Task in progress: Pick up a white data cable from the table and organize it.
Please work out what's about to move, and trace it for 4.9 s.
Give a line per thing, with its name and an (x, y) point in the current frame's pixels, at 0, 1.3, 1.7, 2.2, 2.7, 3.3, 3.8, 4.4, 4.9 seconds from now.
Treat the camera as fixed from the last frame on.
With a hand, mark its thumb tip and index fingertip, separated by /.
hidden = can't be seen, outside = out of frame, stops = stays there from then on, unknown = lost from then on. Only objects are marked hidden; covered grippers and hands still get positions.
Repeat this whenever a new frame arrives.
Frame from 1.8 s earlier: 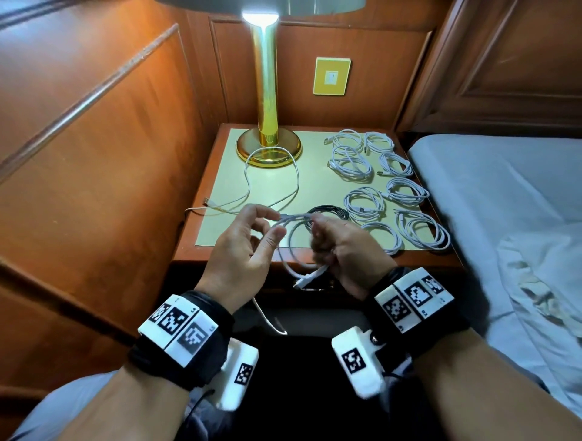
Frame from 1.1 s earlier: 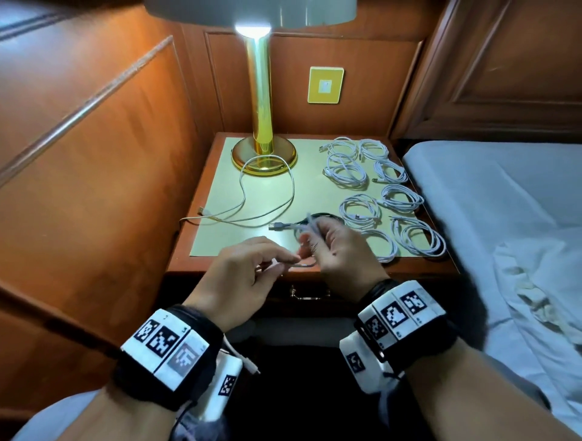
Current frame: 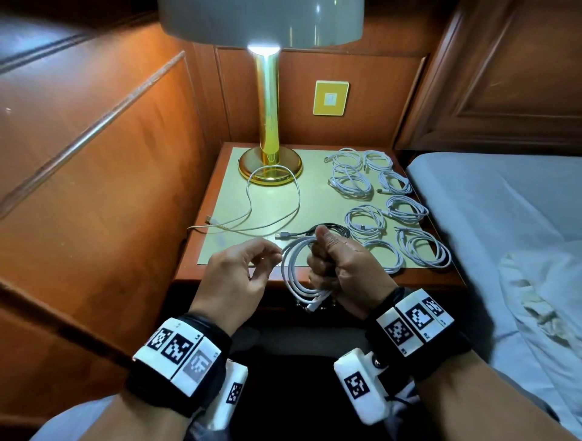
white data cable: (302, 268) (287, 267) (286, 261) (319, 240) (307, 244) (296, 234) (293, 232) (287, 235) (286, 237)
left hand: (276, 258)/(279, 255) (287, 265)/(284, 243) (280, 266)/(283, 237) (277, 262)/(286, 257) (288, 261)/(290, 264) (263, 238)/(266, 232) (279, 245)/(267, 224) (270, 239)/(266, 231) (267, 238)/(262, 228)
right hand: (317, 227)/(331, 254) (292, 239)/(287, 258) (294, 237)/(295, 257) (337, 212)/(331, 233) (330, 220)/(323, 239) (314, 236)/(305, 246) (304, 241)/(302, 245) (297, 245)/(294, 248) (297, 247)/(294, 251)

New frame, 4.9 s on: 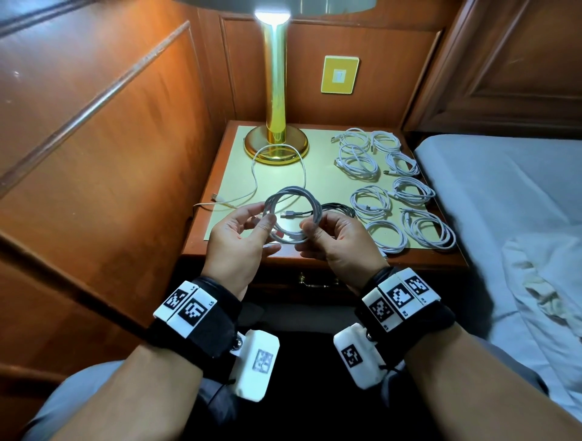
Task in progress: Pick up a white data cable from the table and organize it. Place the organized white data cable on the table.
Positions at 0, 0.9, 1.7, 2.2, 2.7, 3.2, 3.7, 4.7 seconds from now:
white data cable: (292, 215) (279, 221) (287, 218) (335, 179) (327, 186) stops
off-white data cable: (264, 177) (264, 177) (264, 177) (264, 177) (258, 170) (249, 163) (283, 195) (399, 381)
left hand: (274, 214)/(269, 204) (266, 213)/(273, 209) (276, 217)/(262, 203) (264, 218)/(262, 212) (269, 213)/(254, 206) (258, 209)/(268, 209) (260, 283)/(271, 278) (332, 327)/(343, 333)
right hand: (303, 223)/(300, 227) (294, 230)/(287, 231) (311, 218)/(305, 220) (354, 182)/(349, 185) (338, 182)/(336, 190) (295, 177)/(299, 198) (306, 236)/(299, 262) (412, 279)/(391, 282)

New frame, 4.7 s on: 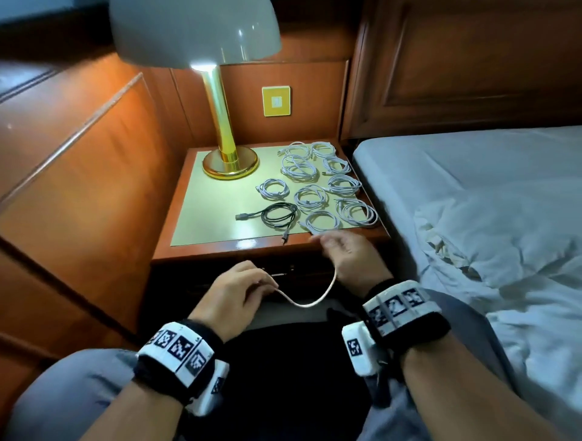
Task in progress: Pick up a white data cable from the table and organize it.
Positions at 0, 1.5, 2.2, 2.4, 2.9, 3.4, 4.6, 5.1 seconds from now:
off-white data cable: (306, 303) (247, 260) (239, 255) (237, 255) (251, 257) (251, 263) (274, 253) (252, 250)
left hand: (268, 285)/(276, 286) (241, 237)/(231, 245) (235, 231)/(230, 237) (238, 232)/(231, 239) (247, 241)/(236, 249) (249, 243)/(248, 238) (268, 281)/(269, 277) (265, 261)/(252, 238)
right hand: (323, 240)/(310, 245) (271, 268)/(250, 249) (265, 261)/(248, 241) (259, 266)/(255, 255) (268, 244)/(268, 262) (271, 244)/(270, 264) (294, 217)/(289, 231) (270, 228)/(274, 247)

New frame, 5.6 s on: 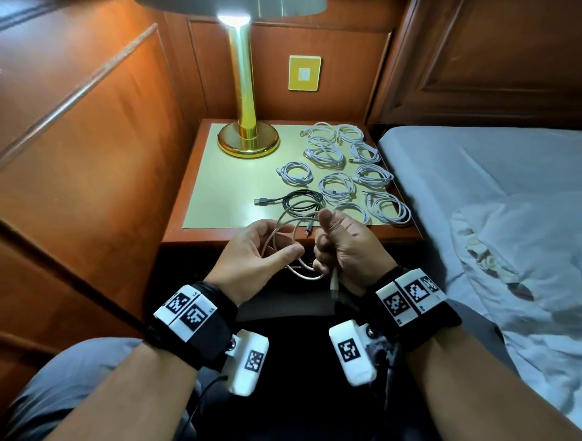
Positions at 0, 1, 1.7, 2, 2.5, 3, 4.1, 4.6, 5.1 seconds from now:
off-white data cable: (296, 246) (305, 244) (292, 246) (293, 243) (289, 235) (289, 233) (288, 233) (311, 218) (313, 215)
left hand: (298, 247)/(290, 233) (264, 227)/(274, 214) (273, 224)/(283, 216) (301, 260)/(294, 229) (290, 251)/(281, 238) (284, 243)/(286, 247) (280, 242)/(286, 237) (271, 251)/(277, 211) (304, 271)/(305, 270)
right hand: (323, 208)/(324, 225) (334, 194)/(338, 226) (310, 204)/(309, 237) (310, 202)/(304, 233) (313, 199)/(308, 227) (310, 200)/(307, 231) (309, 198)/(304, 221) (351, 185)/(343, 209) (351, 183)/(344, 201)

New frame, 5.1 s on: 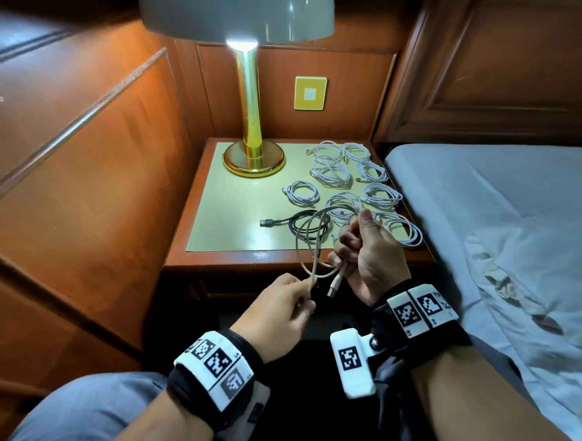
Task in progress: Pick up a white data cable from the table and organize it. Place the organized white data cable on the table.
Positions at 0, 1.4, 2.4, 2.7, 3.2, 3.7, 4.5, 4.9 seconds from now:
off-white data cable: (322, 241) (269, 255) (277, 240) (277, 246) (314, 226) (300, 228) (263, 266) (266, 261)
left hand: (313, 301)/(314, 299) (241, 251)/(243, 251) (286, 254)/(265, 239) (282, 266)/(268, 249) (277, 277)/(274, 286) (267, 241)/(268, 239) (215, 223)/(237, 247) (235, 234)/(244, 246)
right hand: (363, 208)/(356, 228) (301, 242)/(302, 262) (309, 231)/(306, 246) (309, 230)/(306, 245) (345, 213)/(335, 227) (320, 230)/(311, 239) (276, 267)/(279, 277) (286, 255)/(286, 262)

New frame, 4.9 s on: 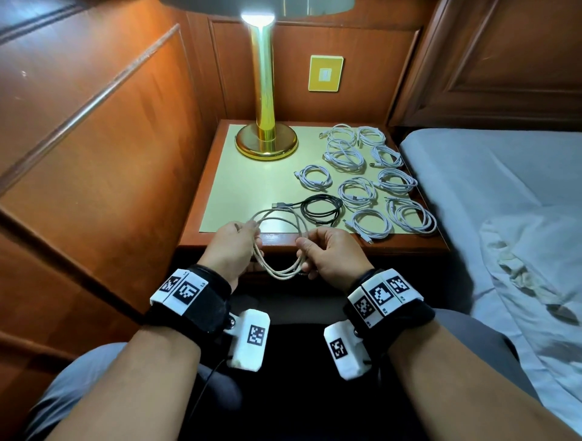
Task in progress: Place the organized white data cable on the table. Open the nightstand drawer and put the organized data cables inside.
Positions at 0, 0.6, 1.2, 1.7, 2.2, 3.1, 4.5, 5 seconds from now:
off-white data cable: (278, 243) (248, 220) (246, 220) (246, 220) (246, 220) (254, 218) (271, 322) (271, 322)
wooden nightstand drawer: (300, 271) (300, 271) (317, 268) (320, 287) (323, 352) (319, 345) stops
left hand: (248, 215)/(257, 227) (218, 199)/(205, 210) (324, 297)/(316, 273) (318, 315)/(312, 295) (334, 371)/(322, 367) (253, 243)/(260, 242) (298, 276)/(284, 278) (340, 227)/(324, 219)
right hand: (298, 238)/(298, 245) (286, 251)/(286, 249) (368, 266)/(366, 268) (377, 272)/(377, 266) (367, 347)/(368, 335) (345, 319)/(349, 312) (347, 295)/(350, 293) (359, 232)/(370, 218)

